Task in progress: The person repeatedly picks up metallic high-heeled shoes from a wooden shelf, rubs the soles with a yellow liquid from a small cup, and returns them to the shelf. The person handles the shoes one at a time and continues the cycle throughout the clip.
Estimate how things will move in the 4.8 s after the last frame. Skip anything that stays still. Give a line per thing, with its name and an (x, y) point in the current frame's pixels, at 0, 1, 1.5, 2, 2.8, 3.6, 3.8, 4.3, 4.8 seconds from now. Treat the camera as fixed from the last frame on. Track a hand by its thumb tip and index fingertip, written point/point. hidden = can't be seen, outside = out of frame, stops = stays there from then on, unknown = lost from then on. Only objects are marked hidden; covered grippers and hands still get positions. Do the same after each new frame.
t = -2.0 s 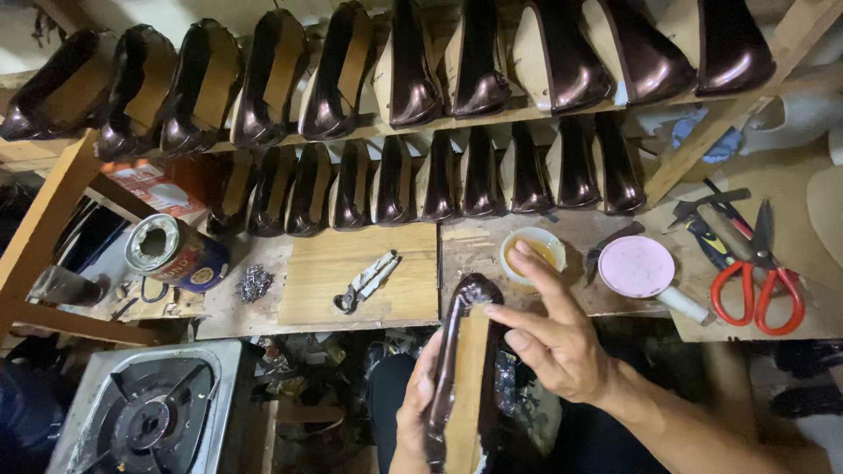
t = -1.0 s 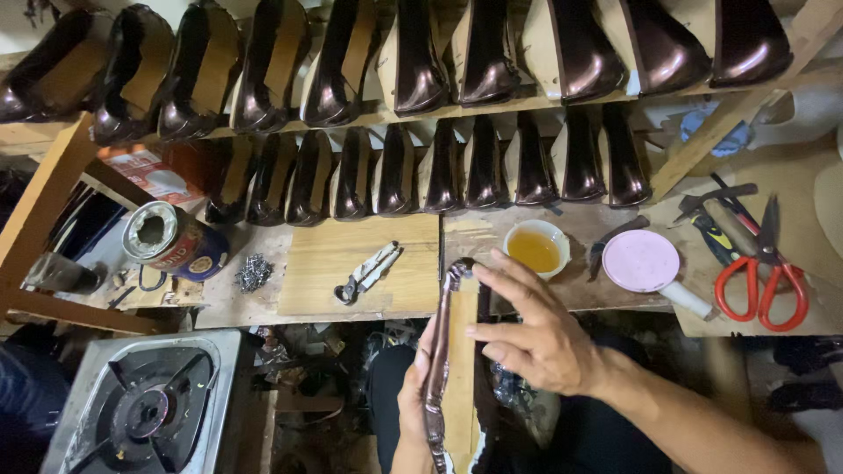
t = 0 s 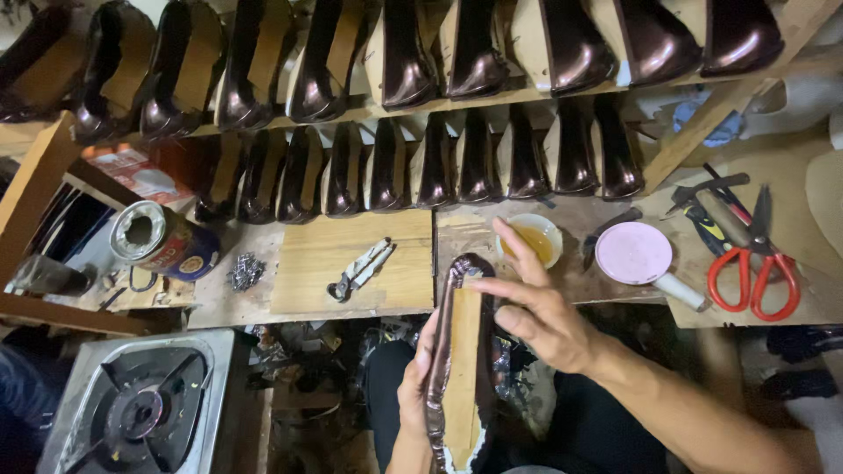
metallic burgundy shoe on a last: (460, 365) (432, 336) (443, 372) (448, 342) (469, 322) (482, 331) (479, 333) (479, 345) (451, 361)
left hand: (419, 355)/(449, 304) (391, 325)/(411, 282) (331, 361)/(423, 323) (411, 353)/(431, 304) (442, 328)/(442, 287) (457, 327)/(466, 296) (454, 337)/(455, 298) (451, 364)/(452, 306) (406, 378)/(437, 310)
right hand: (508, 319)/(477, 294) (488, 466)/(470, 430) (536, 338)/(521, 260) (524, 276)/(535, 248) (484, 419)/(459, 381) (500, 445)/(479, 431) (502, 449)/(475, 430) (501, 392)/(480, 368) (534, 271)/(543, 260)

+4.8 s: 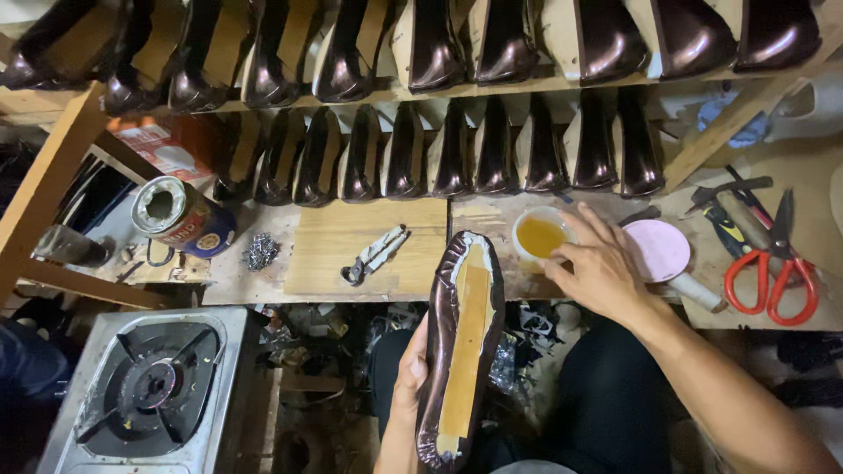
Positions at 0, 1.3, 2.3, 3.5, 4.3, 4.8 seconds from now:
metallic burgundy shoe on a last: (461, 349) (464, 323) (479, 349) (670, 108) outside outside
left hand: (417, 362)/(448, 298) (433, 315)/(457, 288) (442, 349)/(470, 301) (460, 249)/(448, 218) (449, 264)/(445, 252) (450, 267)/(449, 256)
right hand: (546, 266)/(556, 255) (511, 408)/(471, 377) (517, 335)/(491, 305) (666, 274)/(743, 173) outside outside

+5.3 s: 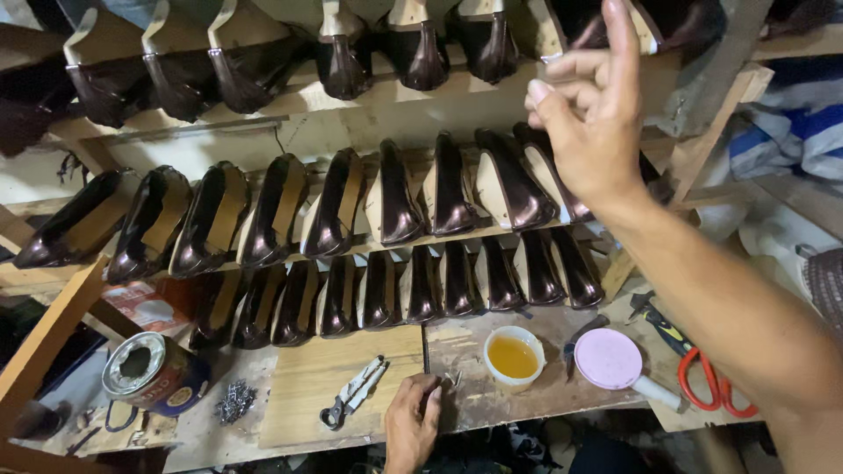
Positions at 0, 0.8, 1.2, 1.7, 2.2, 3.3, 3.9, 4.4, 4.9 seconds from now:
metallic burgundy shoe on a last: (485, 38) (496, 17) (565, 225) (468, 472) outside outside outside outside outside
left hand: (434, 394)/(432, 381) (435, 385)/(435, 374) (451, 388)/(437, 359) (448, 462)/(434, 410) (420, 459)/(439, 429) (412, 449)/(435, 409) (452, 453)/(463, 408) outside/(477, 429) outside/(469, 425)
right hand: (541, 83)/(617, 4) outside (669, 259)/(709, 203) (513, 430)/(503, 378) outside/(446, 465) (523, 414)/(517, 420) outside outside/(492, 454) outside/(496, 468)

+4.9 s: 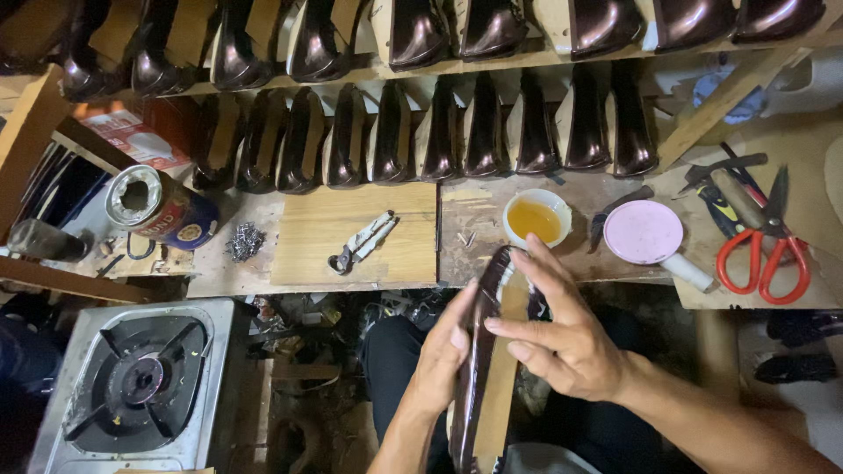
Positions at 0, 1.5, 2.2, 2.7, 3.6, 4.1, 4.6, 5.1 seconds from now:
metallic burgundy shoe on a last: (490, 365) (490, 308) (508, 320) (474, 313) (480, 346) (484, 351) (485, 351) (415, 311)
left hand: (458, 329)/(475, 285) (459, 289)/(472, 255) (480, 295)/(503, 280) (440, 298)/(456, 264) (445, 329)/(466, 272) (459, 341)/(472, 277) (468, 350)/(475, 281) (342, 305)/(387, 271)
right hand: (514, 341)/(496, 326) (495, 405)/(474, 381) (506, 427)/(488, 409) (536, 328)/(528, 311) (481, 319)/(469, 272) (493, 317)/(475, 301) (500, 302)/(486, 281) (524, 319)/(494, 277)

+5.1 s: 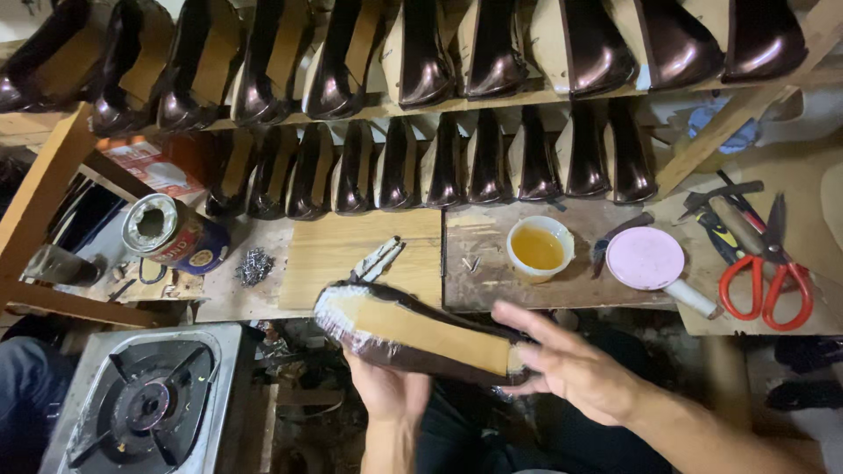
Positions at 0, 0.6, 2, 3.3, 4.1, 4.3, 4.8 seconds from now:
metallic burgundy shoe on a last: (421, 336) (454, 339) (483, 326) (473, 322) (444, 332) (448, 339) (469, 355)
left hand: (349, 329)/(393, 295) (409, 339)/(439, 297) (448, 315)/(466, 284) (448, 317)/(450, 279) (412, 342)/(414, 296) (414, 349)/(414, 297) (436, 344)/(447, 300)
right hand: (530, 344)/(500, 301) (524, 273)/(538, 249) (487, 409)/(465, 387) (493, 424)/(474, 399) (519, 285)/(522, 268) (522, 289)/(536, 249) (512, 357)/(496, 318)

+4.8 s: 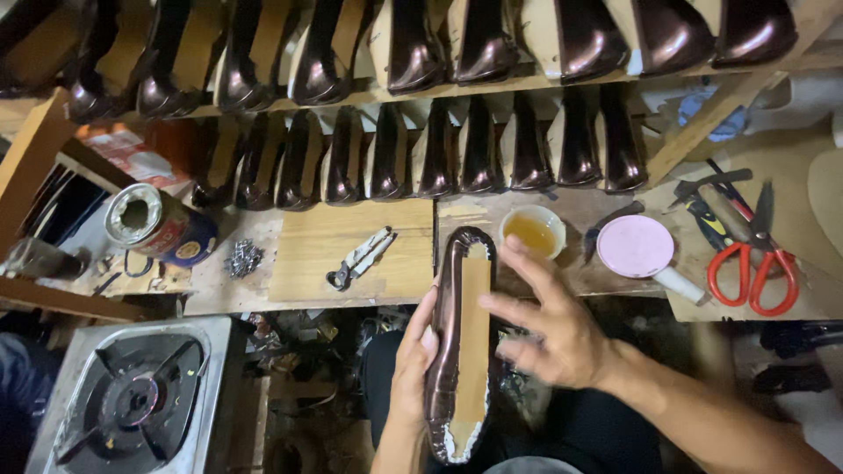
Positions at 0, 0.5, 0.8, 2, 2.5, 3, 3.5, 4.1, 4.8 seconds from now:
metallic burgundy shoe on a last: (461, 345) (471, 335) (469, 328) (470, 343) (478, 365) (456, 364) (468, 359) stops
left hand: (428, 334)/(439, 291) (442, 333)/(447, 286) (443, 324)/(441, 281) (445, 345)/(444, 297) (446, 360)/(463, 312) (419, 355)/(440, 312) (436, 351)/(454, 308) (441, 355)/(455, 310) (446, 374)/(459, 324)
right hand: (504, 345)/(488, 308) (489, 360)/(466, 321) (487, 380)/(468, 342) (490, 370)/(473, 350) (504, 337)/(490, 325) (525, 262)/(537, 254) (502, 331)/(482, 278) (495, 341)/(478, 318) (505, 327)/(493, 306)

